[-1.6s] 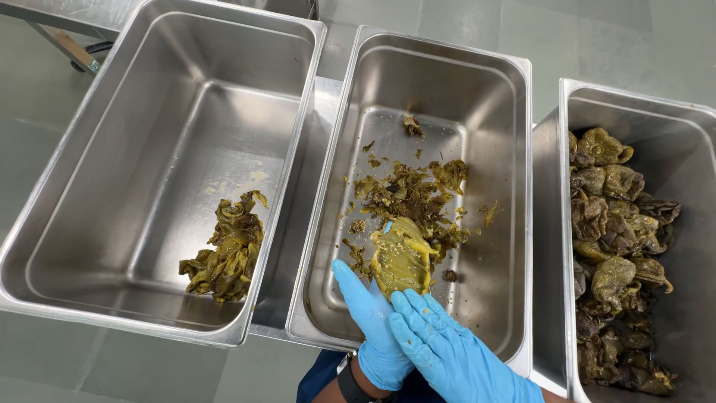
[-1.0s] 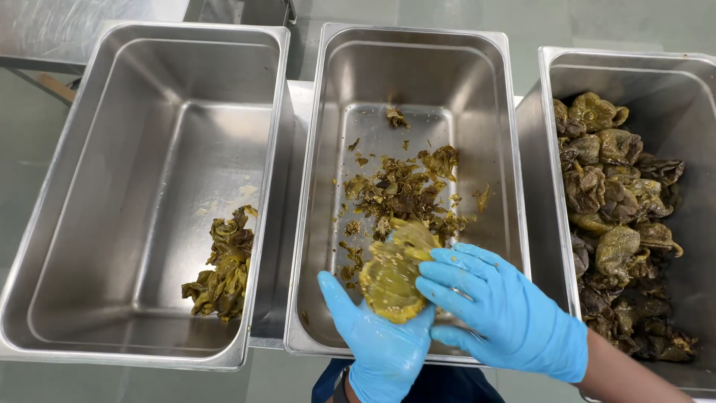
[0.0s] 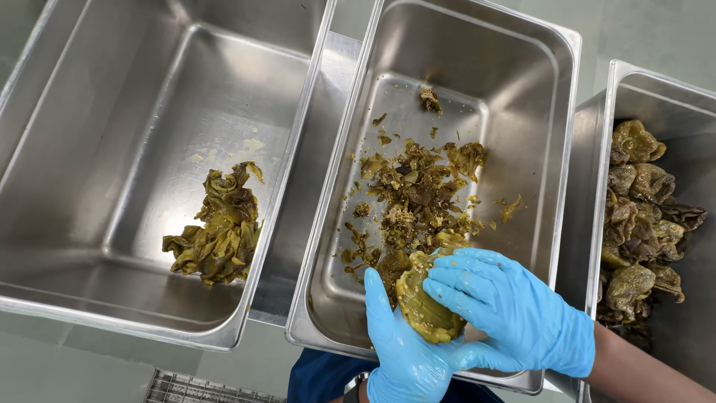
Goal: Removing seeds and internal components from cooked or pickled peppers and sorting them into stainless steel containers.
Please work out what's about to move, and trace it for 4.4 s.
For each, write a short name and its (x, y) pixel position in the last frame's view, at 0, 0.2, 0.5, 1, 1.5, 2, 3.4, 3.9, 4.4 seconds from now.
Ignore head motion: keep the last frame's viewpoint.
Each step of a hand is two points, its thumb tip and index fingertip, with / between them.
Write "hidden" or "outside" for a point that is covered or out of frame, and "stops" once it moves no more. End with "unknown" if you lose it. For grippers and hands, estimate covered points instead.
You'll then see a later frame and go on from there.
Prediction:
cooked green pepper: (431, 297) (433, 297) (434, 292) (428, 283) (432, 302) (427, 291) (440, 296) (446, 294) (441, 300)
left hand: (370, 277)/(437, 256) (373, 273)/(437, 251) (379, 266)/(436, 240) (362, 267)/(420, 239) (375, 278)/(433, 254) (363, 278)/(433, 259) (375, 304)/(447, 284) (378, 298)/(457, 284) (375, 300)/(452, 277)
right hand: (451, 371)/(430, 280) (446, 360)/(424, 269) (447, 314)/(417, 244) (496, 331)/(474, 266) (451, 334)/(435, 256) outside/(431, 331) outside/(427, 337) outside/(428, 348) outside/(442, 335)

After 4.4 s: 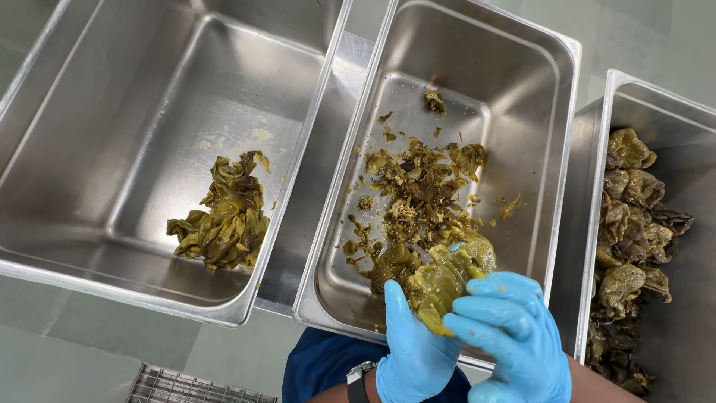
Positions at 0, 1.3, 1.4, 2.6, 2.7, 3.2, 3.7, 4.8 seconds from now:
left hand: (384, 283)/(459, 264) (382, 282)/(454, 254) (376, 277)/(452, 249) (376, 282)/(449, 264) (377, 283)/(447, 264) (392, 297)/(458, 278) (396, 304)/(459, 281) unknown
right hand: outside/(452, 314) (496, 364)/(466, 266) (507, 361)/(476, 274) (464, 375)/(466, 296) (464, 374)/(466, 295) (465, 397)/(460, 328) (455, 396)/(451, 320) (513, 366)/(442, 282)

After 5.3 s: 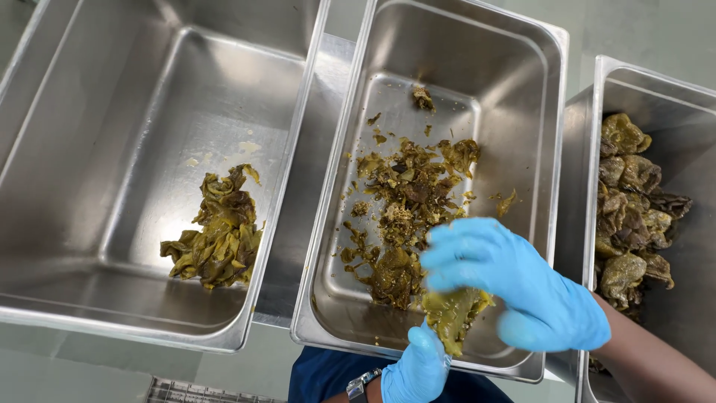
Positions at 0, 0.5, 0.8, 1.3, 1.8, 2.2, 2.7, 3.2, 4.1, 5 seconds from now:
cooked green pepper: (446, 306) (451, 301) (438, 289) (435, 303) (443, 299) (445, 301) (447, 301) (444, 299) (441, 296) (432, 282)
right hand: (486, 327)/(433, 274) (478, 294)/(447, 240) (503, 400)/(469, 310) (458, 349)/(438, 256) (515, 294)/(463, 262) (478, 258)/(451, 248) (527, 302)/(459, 268) (541, 292)/(474, 278) (506, 347)/(461, 274) (482, 266)/(469, 237)

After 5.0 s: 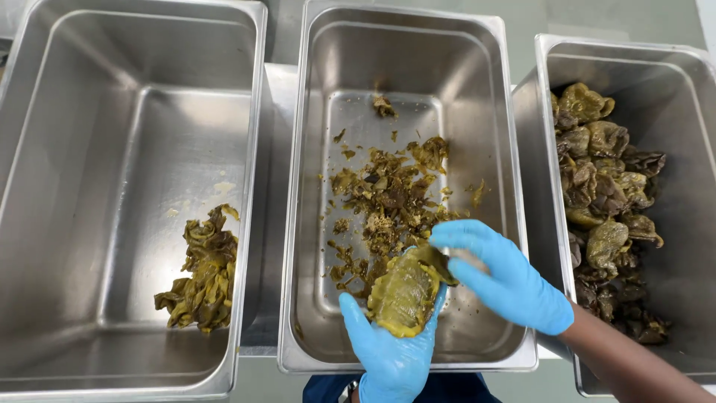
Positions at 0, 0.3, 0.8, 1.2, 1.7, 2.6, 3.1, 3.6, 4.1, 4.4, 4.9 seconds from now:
cooked green pepper: (407, 289) (404, 289) (402, 289) (405, 290) (407, 287) (446, 274) (451, 283) (486, 268) (495, 250) (468, 244) (408, 277)
yellow-green pepper piece: hidden hidden hidden hidden hidden hidden hidden (424, 298) (410, 291) (403, 286) (382, 295)
left hand: (342, 299)/(388, 259) (342, 295)/(384, 262) (344, 290)/(388, 259) (345, 293)/(385, 259) (337, 297)/(389, 259) (444, 297)/(438, 271) (463, 309)/(458, 277) (449, 313)/(452, 285) (406, 293)/(424, 264) (375, 280)/(405, 254) (391, 322)/(374, 280)
right hand: (451, 265)/(434, 238) (457, 296)/(429, 264) (460, 298)/(427, 270) (490, 303)/(476, 283) (460, 272)/(438, 239) (481, 275)/(459, 224) (487, 297)/(456, 224) (516, 295)/(465, 218) (522, 281)/(477, 195) (476, 265)/(457, 199) (446, 358)/(410, 334)

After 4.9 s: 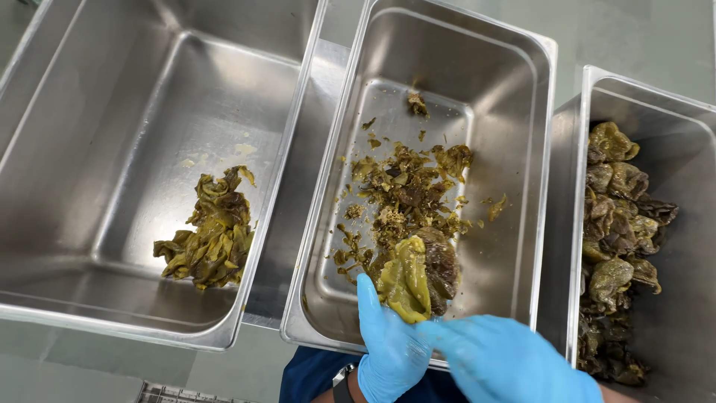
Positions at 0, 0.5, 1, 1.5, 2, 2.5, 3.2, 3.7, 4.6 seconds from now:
cooked green pepper: (434, 269) (453, 289) (438, 284) (433, 279) (427, 281) (427, 284) (436, 278) (453, 287) (559, 270)
yellow-green pepper piece: (405, 282) (422, 298) (411, 306) (413, 305) (417, 310) (418, 306) (424, 293) (432, 291) (430, 263)
left hand: (412, 309)/(397, 267) (373, 290)/(429, 270) (360, 293)/(419, 266) (374, 304)/(428, 277) (376, 297)/(424, 272) (389, 300)/(434, 271) (446, 318)/(445, 291) (426, 307)/(438, 285) (449, 290)/(396, 228)
right hand: (458, 354)/(428, 325) (453, 310)/(463, 257) (499, 343)/(494, 313) (433, 329)/(433, 304) (447, 299)/(445, 283) (439, 304)/(437, 286) (487, 266)/(459, 242) (491, 254)/(432, 259) (647, 271)/(549, 241)

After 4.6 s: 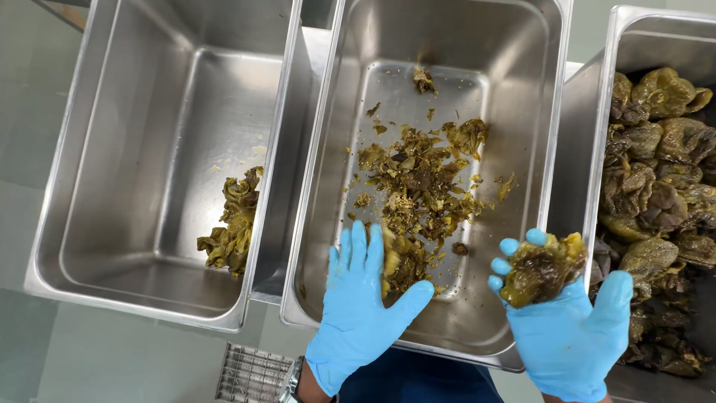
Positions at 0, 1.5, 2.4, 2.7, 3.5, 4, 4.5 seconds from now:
cooked green pepper: (541, 270) (390, 285) (371, 299) (376, 319) (402, 261) (396, 273) (400, 277)
left hand: (419, 290)/(367, 229) (358, 292)/(380, 276) (325, 263)/(396, 257) (373, 314)/(381, 274) (329, 298)/(404, 279) (331, 297)/(404, 278) (322, 309)/(405, 276)
right hand: (634, 277)/(540, 235) (403, 307)/(398, 260) (398, 295)/(387, 249) (397, 328)/(382, 263) (374, 351)/(373, 324) (377, 343)/(378, 329) (382, 332)/(383, 321)

